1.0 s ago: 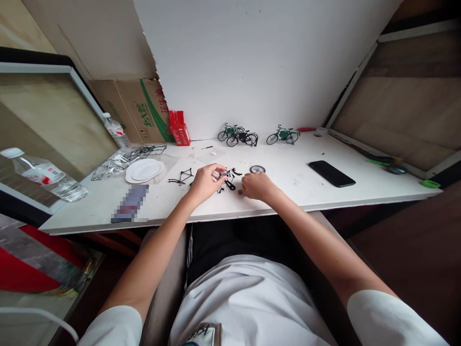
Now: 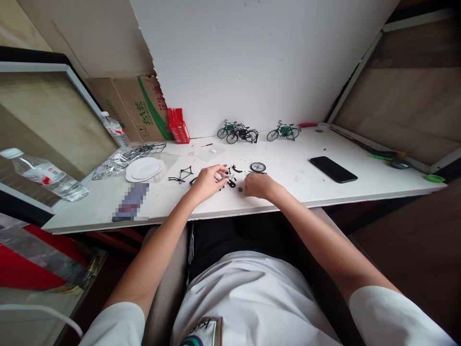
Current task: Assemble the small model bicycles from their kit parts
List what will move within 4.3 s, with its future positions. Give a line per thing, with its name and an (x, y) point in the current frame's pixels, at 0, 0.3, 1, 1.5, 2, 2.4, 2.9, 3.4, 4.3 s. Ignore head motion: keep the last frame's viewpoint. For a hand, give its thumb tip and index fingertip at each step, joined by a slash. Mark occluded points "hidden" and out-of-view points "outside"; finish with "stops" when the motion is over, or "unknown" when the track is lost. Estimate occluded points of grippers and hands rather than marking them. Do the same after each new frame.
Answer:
small silver model bicycle part: (219, 176) (219, 175) (225, 175) (229, 176) stops
left hand: (227, 180)/(229, 173) (228, 178)/(229, 173) (234, 178)/(234, 176) (232, 180)/(236, 174) (230, 179)/(236, 172) (230, 174)/(235, 174) stops
right hand: (248, 189)/(249, 188) (247, 187)/(249, 189) (238, 171)/(247, 177) (240, 172)/(250, 178) (240, 174)/(250, 178) (237, 173)/(247, 179) (236, 171)/(240, 176) (234, 170)/(242, 174) (236, 169)/(233, 172)

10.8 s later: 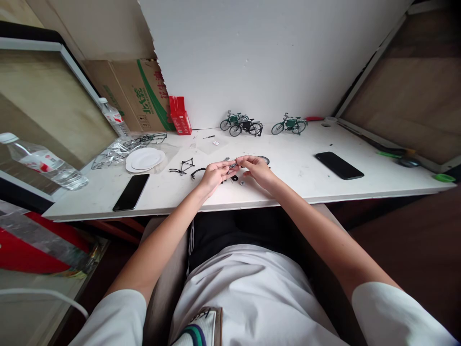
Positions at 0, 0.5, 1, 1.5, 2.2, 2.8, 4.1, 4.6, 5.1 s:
left hand: (230, 167)/(236, 163) (230, 168)/(236, 164) (230, 168)/(236, 163) (229, 169)/(235, 164) (233, 166)/(235, 162) (230, 164)/(231, 159) (230, 163)/(230, 157) (238, 167)/(233, 158) (240, 171)/(234, 157)
right hand: (237, 160)/(235, 162) (237, 160)/(235, 163) (237, 161)/(236, 161) (236, 161)/(235, 163) (237, 159)/(238, 163) (234, 167)/(230, 166) (232, 170)/(229, 169) (236, 159)/(235, 160) (236, 160)/(234, 162)

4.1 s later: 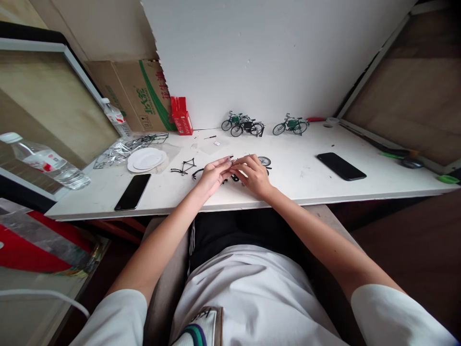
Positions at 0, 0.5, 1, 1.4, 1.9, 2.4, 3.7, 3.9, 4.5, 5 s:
left hand: (231, 163)/(231, 158) (240, 167)/(235, 159) (241, 171)/(235, 157) (241, 173)/(236, 158) (241, 173)/(236, 160) (241, 174)/(236, 161) (237, 169)/(232, 161) (236, 168)/(229, 160) (232, 164)/(223, 157) (227, 161)/(218, 156)
right hand: (233, 170)/(230, 169) (237, 160)/(237, 160) (238, 161)/(236, 162) (238, 160)/(236, 161) (238, 161)/(236, 161) (237, 161)/(236, 163) (245, 151)/(238, 163) (244, 152)/(238, 163) (242, 156)/(237, 164) (240, 158)/(235, 165)

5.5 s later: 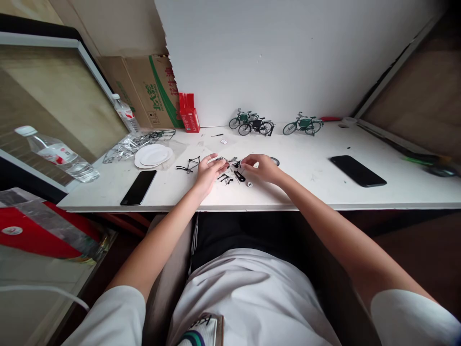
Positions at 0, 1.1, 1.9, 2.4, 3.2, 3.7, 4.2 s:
small silver model bicycle part: (220, 161) (209, 171) (211, 172) (210, 172) (210, 171) (214, 172) (215, 173)
black miniature chain guard: (240, 176) (240, 176) (238, 174) (235, 174) (230, 171) (220, 165) (222, 173)
left hand: (226, 160)/(216, 156) (217, 173)/(210, 167) (217, 173)/(210, 167) (217, 173)/(210, 167) stops
right hand: (242, 165)/(241, 167) (241, 162)/(242, 174) (239, 177)/(232, 174) (232, 176)/(230, 178) (227, 177)/(227, 179) (223, 167)/(226, 169) (220, 171)/(223, 173)

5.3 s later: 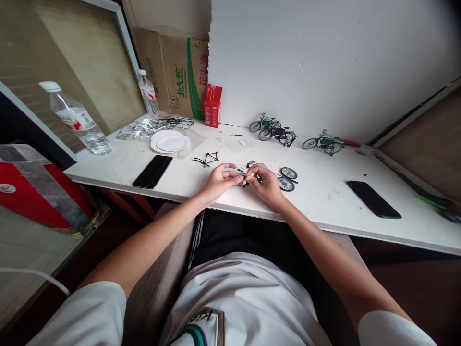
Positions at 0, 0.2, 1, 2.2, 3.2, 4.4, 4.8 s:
left hand: (245, 178)/(236, 168) (245, 178)/(236, 168) (247, 182)/(236, 170) (245, 180)/(229, 175) stops

